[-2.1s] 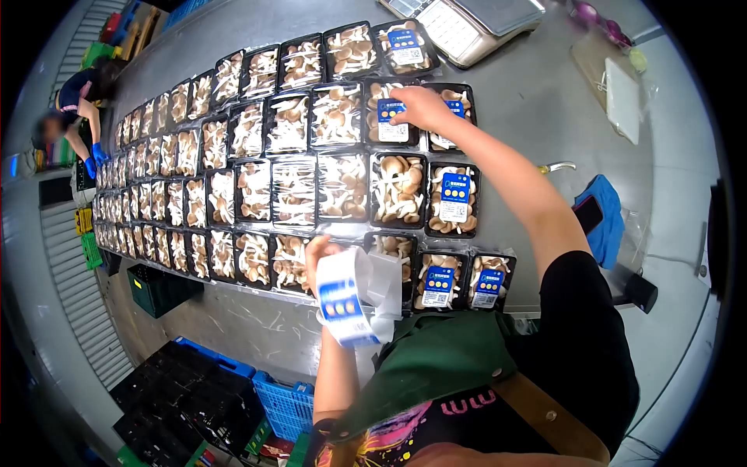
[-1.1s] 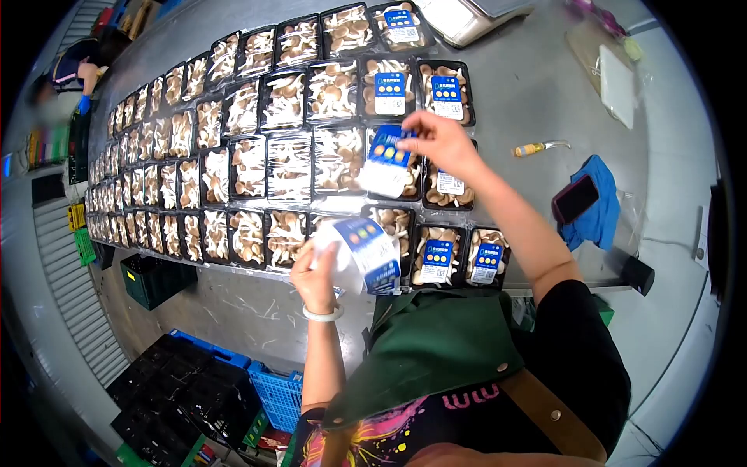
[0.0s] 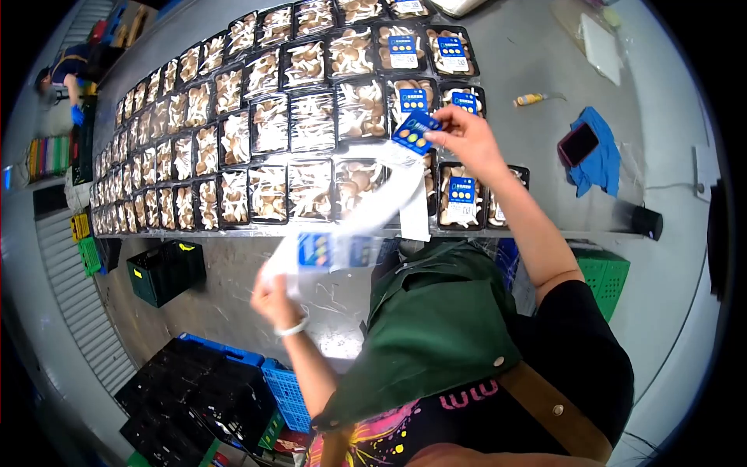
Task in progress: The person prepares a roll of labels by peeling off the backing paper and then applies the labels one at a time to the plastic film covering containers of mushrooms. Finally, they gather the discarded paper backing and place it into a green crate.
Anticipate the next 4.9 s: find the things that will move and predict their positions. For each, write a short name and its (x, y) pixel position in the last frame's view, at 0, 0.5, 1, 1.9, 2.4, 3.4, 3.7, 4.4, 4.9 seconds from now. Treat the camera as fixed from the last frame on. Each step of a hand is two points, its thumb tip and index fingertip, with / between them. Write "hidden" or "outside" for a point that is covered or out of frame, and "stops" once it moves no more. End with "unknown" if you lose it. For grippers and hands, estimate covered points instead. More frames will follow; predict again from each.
strip of blue labels on white backing: (321, 251) (261, 307) (301, 294) (267, 271) (280, 219) (281, 161) (274, 157) (285, 135) (263, 132)
blue and white label: (411, 138) (411, 180) stops
blue and white label: hidden hidden (312, 285) (354, 188) stops
blue and white label: hidden hidden hidden (267, 267) (308, 128) (357, 106) stops
blue and white label: hidden hidden hidden hidden (292, 213) (340, 34) (349, 54) stops
blue and white label: hidden hidden hidden hidden hidden (290, 150) (279, 153) outside outside
blue and white label: hidden hidden hidden hidden hidden hidden hidden (297, 132) (266, 136)
left hand: (279, 279)/(275, 276) (214, 332)/(210, 327) (292, 281)/(293, 278) (250, 265)/(244, 262) (257, 218)/(248, 230) (257, 152)/(249, 163) (257, 139)/(254, 129) (260, 123)/(257, 121) (253, 115)/(251, 107)
right hand: (425, 144)/(427, 131) (418, 182)/(419, 156) (316, 298)/(311, 277) (353, 214)/(343, 193) (317, 126)/(324, 117) (335, 33)/(341, 25) (350, 50)/(345, 28) outside (317, 16)/outside

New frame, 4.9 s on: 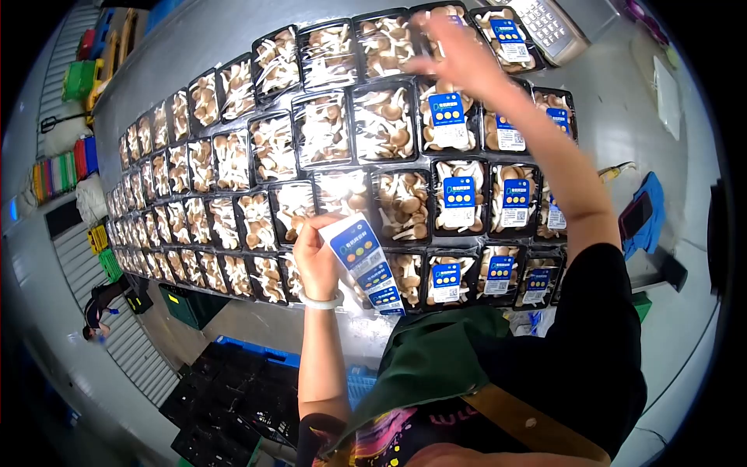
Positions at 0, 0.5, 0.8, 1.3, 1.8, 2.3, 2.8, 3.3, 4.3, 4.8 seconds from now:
strip of blue labels on white backing: (364, 263) (359, 261) (361, 277) (364, 286) (351, 298) (365, 316) (340, 346) (346, 348) (300, 363) (289, 383)
blue and white label: (357, 249) (373, 42) (383, 47) (385, 49) (385, 49) (385, 49) (385, 49) hidden hidden hidden
blue and white label: hidden (367, 241) (363, 268) (364, 264) (381, 128) stops
blue and white label: hidden hidden hidden hidden (350, 286) (374, 281) (396, 205) stops
blue and white label: hidden hidden hidden hidden hidden hidden (340, 341) (394, 281) stops
blue and white label: hidden hidden hidden hidden hidden hidden hidden (355, 339) (336, 309) (348, 285)
blue and white label: hidden hidden hidden hidden hidden hidden hidden hidden (307, 358) (295, 377)
left hand: (341, 232)/(337, 221) (329, 245)/(324, 242) (333, 256)/(331, 243) (345, 259)/(342, 270) (326, 281)/(326, 274) (343, 305)/(339, 314) (330, 338)/(325, 333) (321, 350)/(319, 360) (285, 364)/(281, 370) (280, 377)/(277, 377)
right hand: (415, 69)/(415, 34) (376, 48)/(376, 28) (388, 40)/(383, 17) (365, 244)/(363, 234) (381, 132)/(379, 96) (383, 269)/(379, 254) (389, 243)/(392, 213) (395, 299)/(396, 279) (340, 325)/(343, 311) (294, 386)/(287, 364)

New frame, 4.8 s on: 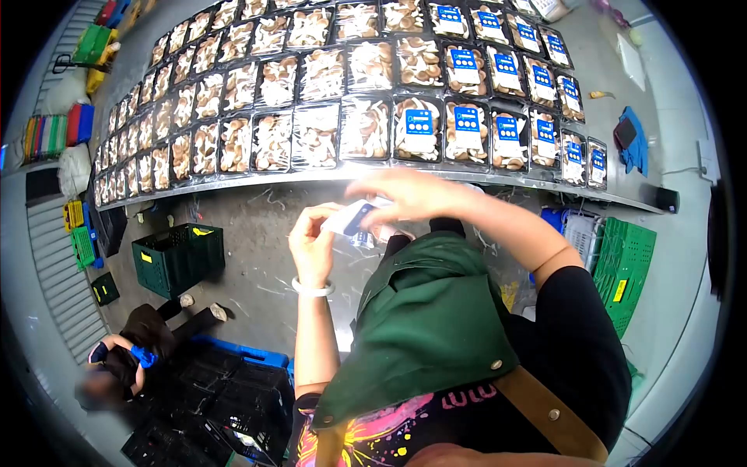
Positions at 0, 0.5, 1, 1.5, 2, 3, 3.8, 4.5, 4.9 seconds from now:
strip of blue labels on white backing: (354, 224) (280, 258) (252, 268) (247, 197) (277, 97) (306, 69) (280, 85) (212, 123) (165, 130)
blue and white label: (361, 219) (361, 122) (365, 130) stops
blue and white label: hidden hidden (272, 261) (401, 25) (418, 61) stops
blue and white label: hidden hidden hidden hidden (288, 115) (309, 84) (404, 13) stops
blue and white label: hidden hidden hidden hidden hidden hidden (283, 87) outside outside
left hand: (335, 222)/(334, 214) (247, 276)/(238, 268) (232, 267)/(231, 261) (212, 200)/(209, 204) (257, 81)/(252, 78) (298, 57)/(295, 47) (261, 72)/(260, 60) (194, 119)/(185, 123) (114, 119)/(118, 119)
right hand: (368, 216)/(358, 184) (366, 117)/(371, 96) (280, 265)/(262, 225) (411, 24)/(414, 13) (408, 48)/(416, 27) (318, 50)/(321, 54) (320, 27)/(322, 12) outside outside

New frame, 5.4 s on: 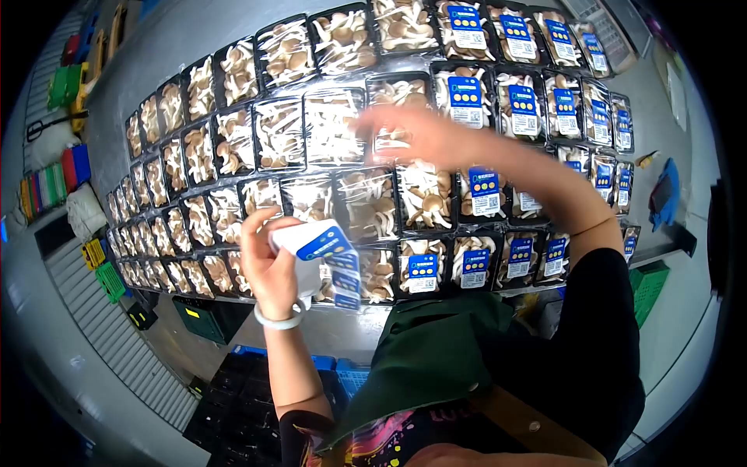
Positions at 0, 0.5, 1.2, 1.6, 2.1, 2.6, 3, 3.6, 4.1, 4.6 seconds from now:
strip of blue labels on white backing: (324, 257) (321, 241) (335, 271) (328, 280) (367, 295) (329, 315) (355, 311) (301, 336) (299, 346) (277, 353)
blue and white label: (324, 245) (378, 20) (399, 26) (399, 26) (399, 26) (399, 26) (399, 26) hidden hidden hidden
blue and white label: hidden (321, 215) (334, 257) (398, 119) stops
blue and white label: hidden hidden hidden (327, 267) (366, 282) (412, 202) (426, 189) stops
blue and white label: hidden hidden hidden hidden hidden hidden (358, 304) (361, 214) stops
blue and white label: hidden hidden hidden hidden hidden hidden hidden hidden (309, 337) (369, 286)
left hand: (291, 235)/(279, 223) (269, 247)/(259, 267) (309, 239)/(304, 240) (296, 275)/(279, 280) (341, 263)/(338, 260) (306, 297)/(291, 305) (334, 299)/(333, 293) (282, 330)/(268, 336) (289, 336)/(287, 335) (258, 344)/(247, 340)
right hand: (372, 146)/(358, 119) (375, 24)/(383, 6) (336, 249)/(330, 228) (399, 114)/(397, 84) (373, 279)/(369, 255) (424, 189)/(429, 175) (398, 259)/(400, 230) (364, 218)/(363, 191) (307, 356)/(306, 338) (370, 295)/(371, 277)

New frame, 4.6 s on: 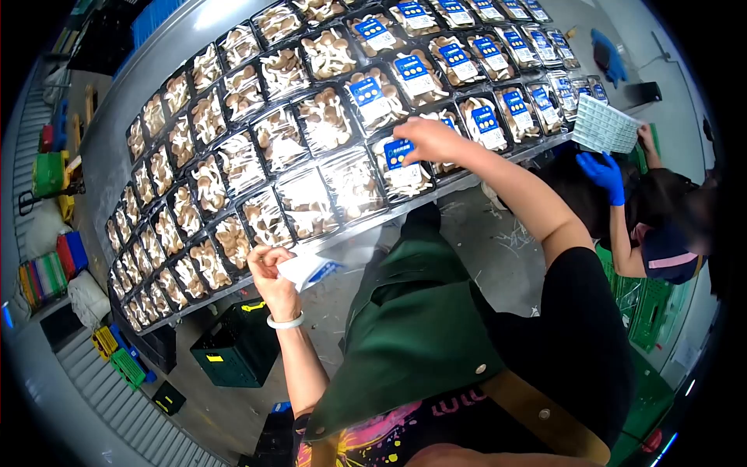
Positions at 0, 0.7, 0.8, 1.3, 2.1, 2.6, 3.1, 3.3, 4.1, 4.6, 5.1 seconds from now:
strip of blue labels on white backing: (321, 266) (332, 279) (318, 271) (284, 279) (253, 310) (259, 301) (230, 314) (210, 372) (185, 250) (220, 175) (214, 150)
blue and white label: hidden (346, 265) (341, 180) (351, 189) stops
blue and white label: hidden hidden hidden (293, 279) (295, 210) (302, 209) stops
blue and white label: hidden hidden hidden hidden hidden hidden (202, 259) (262, 151) (301, 127) (317, 119) (317, 119)
blue and white label: hidden hidden hidden hidden hidden hidden hidden hidden (193, 250) (219, 81) (323, 49)
left hand: (294, 260)/(278, 255) (313, 277)/(313, 281) (294, 282)/(293, 279) (274, 283)/(273, 278) (226, 316)/(213, 312) (250, 297)/(243, 299) (191, 355)/(190, 352) (157, 454)/(157, 456) (170, 236)/(162, 232) (196, 174)/(189, 194) (203, 132)/(205, 118)
right hand: (407, 160)/(400, 137) (345, 255)/(346, 245) (345, 195)/(345, 182) (338, 199)/(337, 171) (294, 212)/(291, 187) (273, 302)/(255, 279) (222, 248)/(216, 237) (275, 135)/(275, 121) (261, 144)/(257, 112) (237, 62)/(236, 56) (326, 52)/(330, 30)

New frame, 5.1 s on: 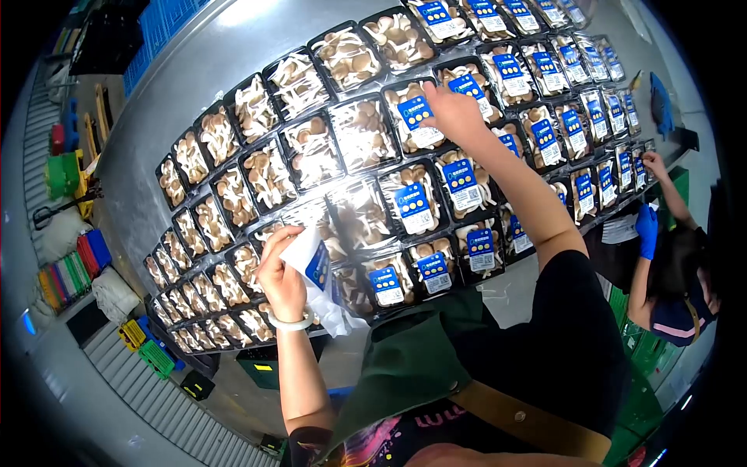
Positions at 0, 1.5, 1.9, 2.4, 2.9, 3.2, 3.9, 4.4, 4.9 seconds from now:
strip of blue labels on white backing: (321, 280) (308, 263) (288, 263) (279, 286) (301, 283) (296, 306) (312, 341) (295, 376) (293, 396)
blue and white label: (317, 266) (397, 38) (397, 38) (397, 38) (397, 38) (397, 38) (397, 38) (397, 38) hidden
blue and white label: hidden (308, 253) (313, 64) (338, 58) (343, 59) (343, 59) (343, 59) (343, 59) hidden
blue and white label: hidden hidden (283, 234) (274, 272) (302, 225) (362, 137) stops
blue and white label: hidden hidden hidden hidden hidden (294, 298) (305, 335) (355, 222) (325, 275)
blue and white label: hidden hidden hidden hidden hidden hidden hidden (302, 375) (297, 393)
left hand: (297, 249)/(298, 235) (282, 235)/(278, 224) (253, 263)/(251, 284) (254, 269)/(249, 267) (272, 275)/(270, 292) (257, 293)/(252, 304) (285, 324)/(281, 330) (265, 380)/(253, 380) (279, 389)/(273, 386)
right hand: (422, 125)/(426, 94) (314, 223)/(298, 195) (312, 74)/(315, 59) (328, 68)/(317, 44) (312, 208)/(311, 194) (363, 133)/(358, 111) (301, 323)/(300, 315) (356, 224)/(356, 201) (302, 399)/(279, 386)

